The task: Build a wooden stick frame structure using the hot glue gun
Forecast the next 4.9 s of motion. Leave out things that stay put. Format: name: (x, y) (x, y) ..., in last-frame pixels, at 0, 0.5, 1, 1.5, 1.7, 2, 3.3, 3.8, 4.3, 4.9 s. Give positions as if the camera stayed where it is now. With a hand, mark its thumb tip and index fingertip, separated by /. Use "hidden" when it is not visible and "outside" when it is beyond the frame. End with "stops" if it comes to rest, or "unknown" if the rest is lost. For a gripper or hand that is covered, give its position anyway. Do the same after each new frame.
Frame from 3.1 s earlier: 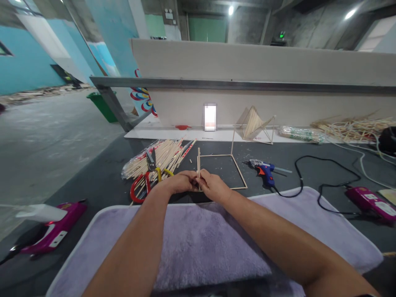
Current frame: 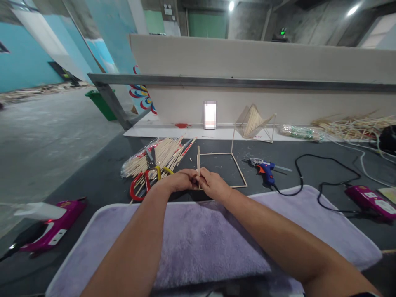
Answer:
right hand: (198, 179)/(198, 180) (198, 179)/(198, 180) (198, 179)/(198, 180) (198, 179)/(198, 180) (198, 179)/(198, 180) (198, 179)/(198, 179) (205, 180)/(202, 176) (213, 178)/(207, 175) (240, 153)/(239, 153) (234, 153)/(233, 153)

